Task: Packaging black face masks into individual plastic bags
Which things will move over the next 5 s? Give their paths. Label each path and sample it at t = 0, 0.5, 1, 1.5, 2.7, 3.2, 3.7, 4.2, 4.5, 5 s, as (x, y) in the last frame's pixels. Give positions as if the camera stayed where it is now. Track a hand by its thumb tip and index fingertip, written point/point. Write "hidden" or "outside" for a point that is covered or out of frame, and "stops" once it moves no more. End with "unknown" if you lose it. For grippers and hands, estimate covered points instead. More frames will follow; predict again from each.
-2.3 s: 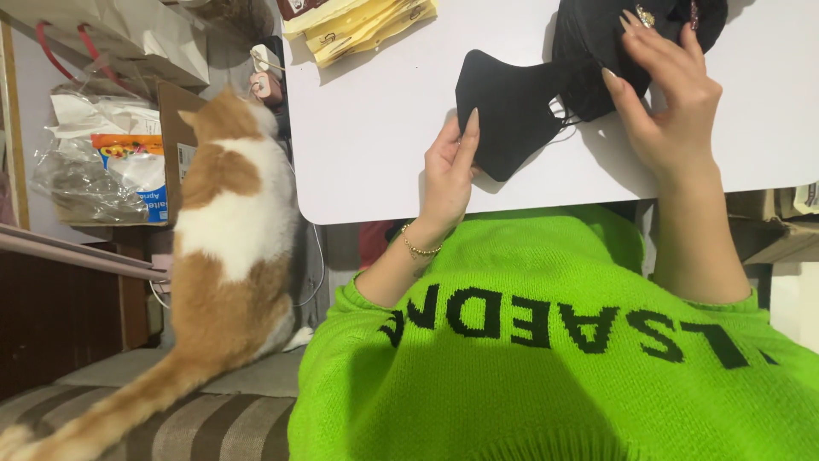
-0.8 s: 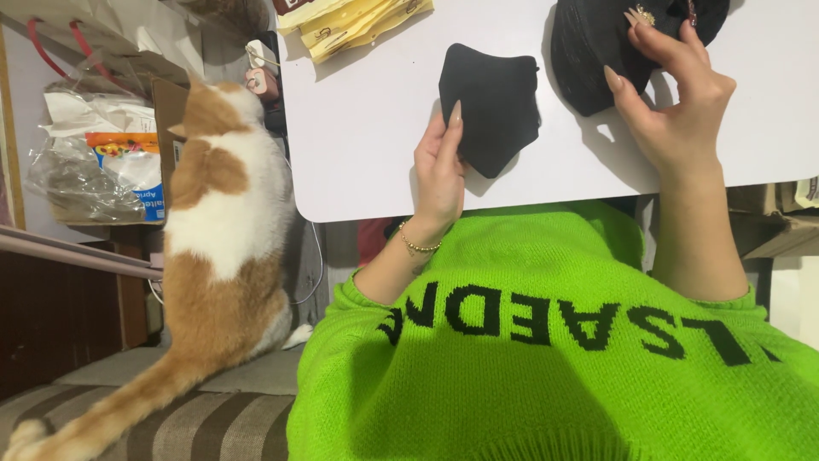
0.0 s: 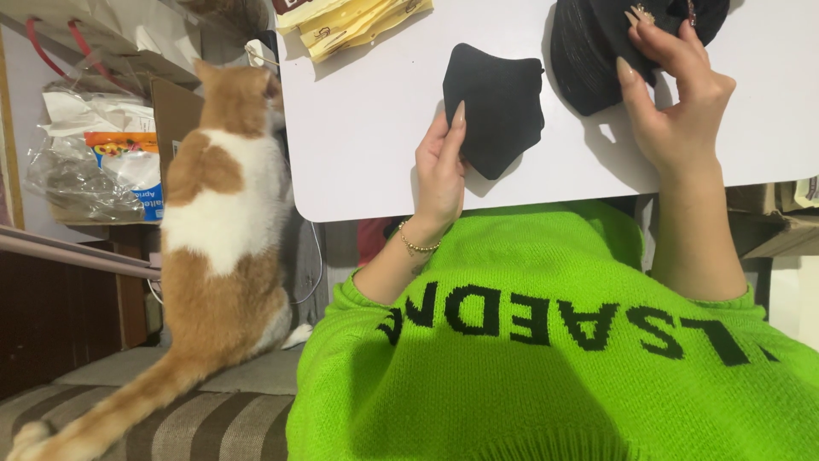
small stack of black face masks: (494, 108) (497, 107) (485, 100) (484, 101) (514, 120) (503, 109) (505, 113) stops
black face mask: (633, 28) (633, 28) (524, 119) (522, 109) (516, 119) hidden hidden hidden hidden hidden
left hand: (460, 126)/(467, 97) (462, 126)/(471, 98) (463, 129)/(474, 101) (465, 129)/(471, 97) (487, 131)/(496, 102) (474, 122)/(489, 104) stops
right hand: (624, 68)/(637, 30) (662, 45)/(663, 22) (523, 152)/(502, 152) (522, 149)/(500, 146) (539, 162)/(509, 159) (656, 78)/(644, 70) (610, 69)/(653, 12) (608, 70)/(649, 11) (605, 71)/(652, 9) (631, 60)/(659, 9)

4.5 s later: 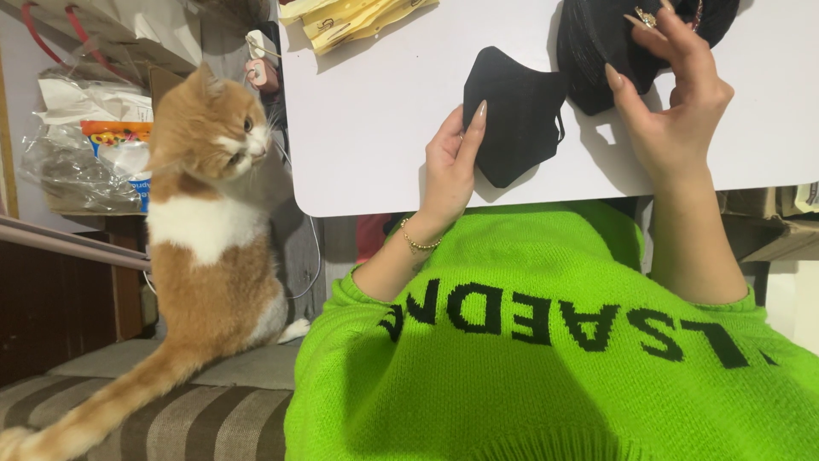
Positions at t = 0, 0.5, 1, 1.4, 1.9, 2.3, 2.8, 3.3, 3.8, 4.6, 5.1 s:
small stack of black face masks: (513, 114) (513, 114) (512, 114) (512, 109) (497, 108) (507, 112) stops
black face mask: (637, 28) (639, 28) (642, 31) (685, 24) (557, 92) (519, 105) (515, 103) hidden hidden hidden hidden
left hand: (481, 120)/(494, 99) (482, 120)/(493, 98) (481, 120)/(494, 97) (476, 123)/(487, 97) (471, 122)/(479, 94) (460, 125)/(473, 100) (459, 127)/(472, 97) (471, 119)/(481, 90) stops
right hand: (612, 73)/(663, 11) (639, 62)/(670, 12) (657, 54)/(676, 12) (702, 39)/(713, 9) (558, 121)/(546, 121) (524, 163)/(493, 158) (515, 156)/(487, 154) (518, 178)/(513, 150) (610, 69)/(636, 15) (612, 72)/(646, 14) (609, 73)/(645, 16)

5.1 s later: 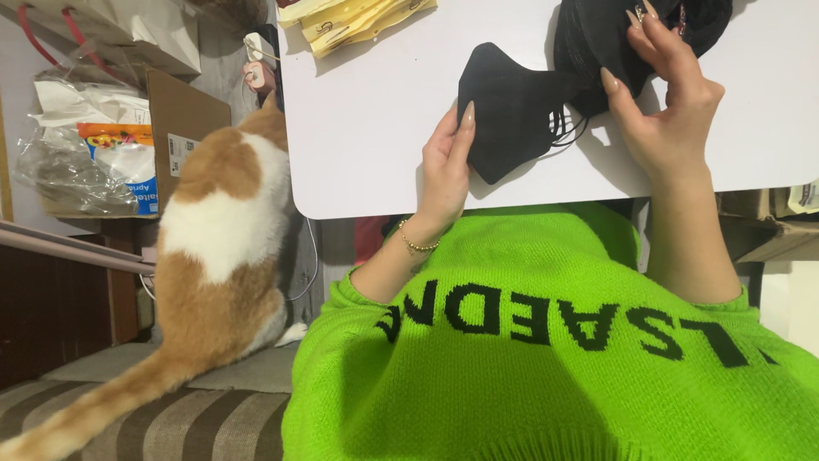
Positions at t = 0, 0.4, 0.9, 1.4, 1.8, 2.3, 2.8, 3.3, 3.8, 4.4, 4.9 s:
small stack of black face masks: (508, 110) (508, 109) (507, 111) (507, 109) (509, 109) (493, 114) (490, 109) (509, 101) (511, 111) (514, 119) (515, 119)
black face mask: hidden (634, 31) (632, 21) (660, 15) (691, 21) (514, 102) (518, 101) (511, 99) hidden hidden hidden
right hand: (609, 76)/(645, 20) (642, 60)/(656, 17) (641, 56)/(644, 33) (687, 40)/(698, 26) (712, 54)/(724, 34) (510, 146)/(499, 132) (504, 152)/(497, 129) (494, 160)/(480, 138) (522, 169)/(516, 140) (605, 79)/(618, 45) (647, 59)/(638, 30)

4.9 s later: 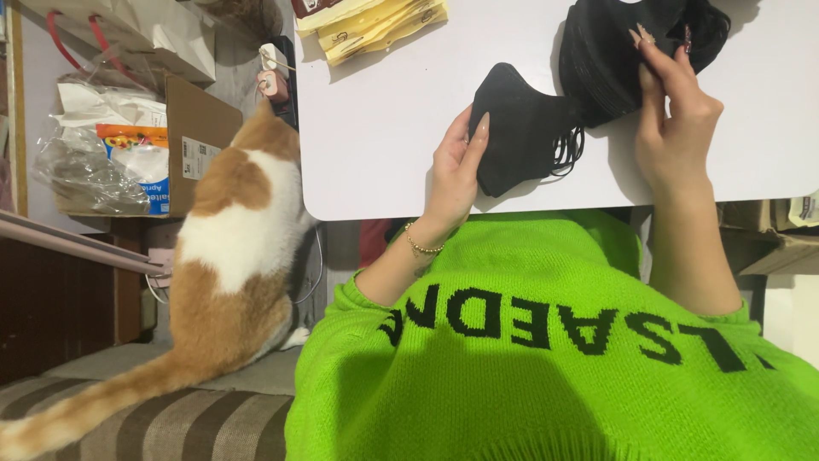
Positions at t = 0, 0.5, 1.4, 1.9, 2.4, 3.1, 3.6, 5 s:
small stack of black face masks: (520, 128) (521, 127) (521, 127) (522, 127) (520, 124) (496, 131) (505, 119) (499, 118)
large pile of black face masks: (633, 54) (633, 54) (633, 54) (633, 54) (633, 54) (633, 54) (633, 54) (656, 50)
black face mask: (637, 38) (639, 37) (640, 35) (642, 35) (709, 41) (532, 103) (515, 112) hidden
left hand: (483, 130)/(486, 101) (485, 130)/(489, 101) (490, 133)/(490, 101) (492, 134)/(493, 101) (488, 136)/(490, 101) (477, 130)/(480, 98) (466, 133)/(468, 101) (461, 123)/(464, 95)
right hand: (648, 73)/(640, 45) (646, 79)/(641, 44) (645, 80)/(639, 47) (645, 81)/(639, 48) (703, 68)/(714, 51) (530, 149)/(509, 140) (513, 165)/(491, 157) (615, 100)/(642, 50)

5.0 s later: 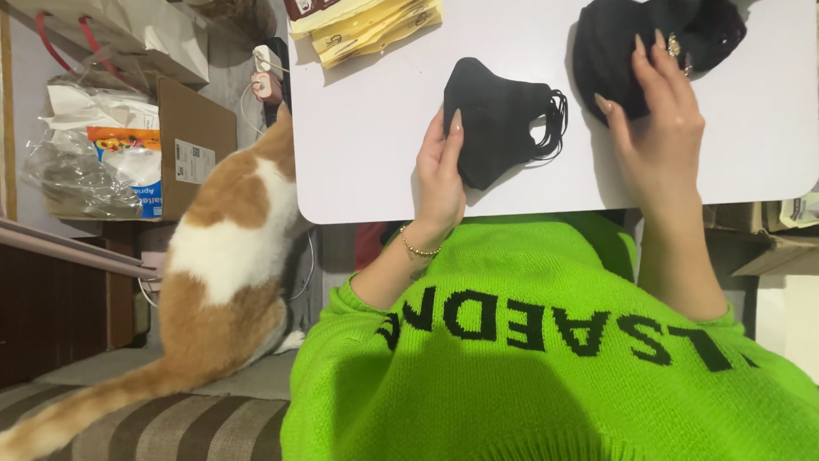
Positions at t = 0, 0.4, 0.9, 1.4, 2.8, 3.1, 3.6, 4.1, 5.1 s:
small stack of black face masks: (496, 120) (504, 125) (505, 124) (505, 125) (500, 124) (484, 125) (486, 126) (521, 131) (504, 125)
black face mask: hidden hidden (648, 41) (658, 47) (561, 125) (530, 123) (524, 126) (523, 128) hidden
left hand: (458, 126)/(462, 98) (464, 130)/(468, 102) (465, 129)/(471, 101) (466, 130)/(472, 101) (468, 130)/(471, 99) (463, 127)/(468, 99) (453, 130)/(468, 106) (476, 139)/(487, 109) (478, 135)/(476, 111)
right hand: (610, 103)/(636, 54) (622, 83)/(644, 51) (627, 83)/(645, 55) (649, 78)/(657, 54) (574, 132)/(582, 135) (538, 154)/(527, 159) (524, 163)/(503, 169) (515, 182)/(500, 176) (629, 88)/(654, 55)

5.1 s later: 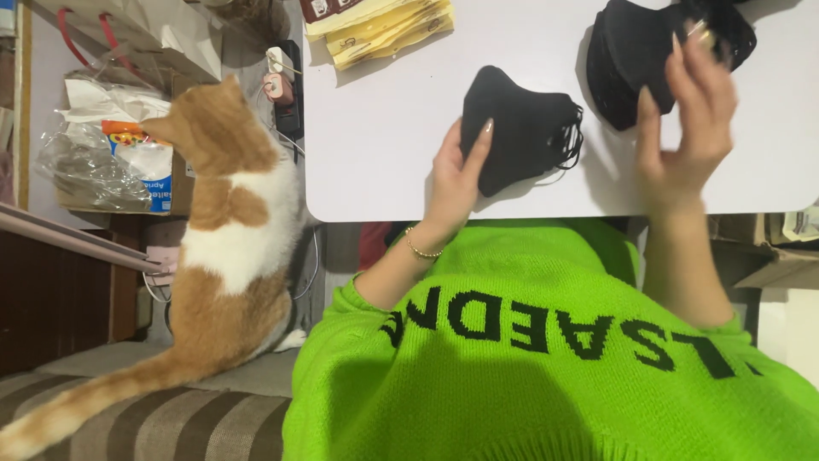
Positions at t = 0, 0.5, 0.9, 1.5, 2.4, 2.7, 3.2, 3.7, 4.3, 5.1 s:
small stack of black face masks: (514, 128) (515, 129) (516, 128) (518, 130) (515, 129) (515, 128) (503, 132) (508, 131) (530, 133) (529, 137)
black face mask: hidden (654, 49) (661, 44) (664, 44) (693, 137) (586, 129) (554, 125) (535, 129) (531, 130) hidden
left hand: (489, 137)/(487, 114) (484, 138)/(486, 109) (487, 137)/(489, 110) (486, 137)/(490, 109) (482, 137)/(485, 109) (464, 138)/(475, 113) (481, 140)/(491, 110) (476, 148)/(482, 115) (478, 147)/(488, 115) (491, 141)/(498, 111)
right hand: (640, 96)/(667, 64) (632, 99)/(645, 74) (647, 91)/(656, 70) (670, 80)/(671, 61) (683, 108)/(680, 114) (600, 128)/(595, 127) (556, 150)/(538, 153) (537, 160)/(511, 166) (526, 179)/(507, 168) (653, 93)/(686, 52)

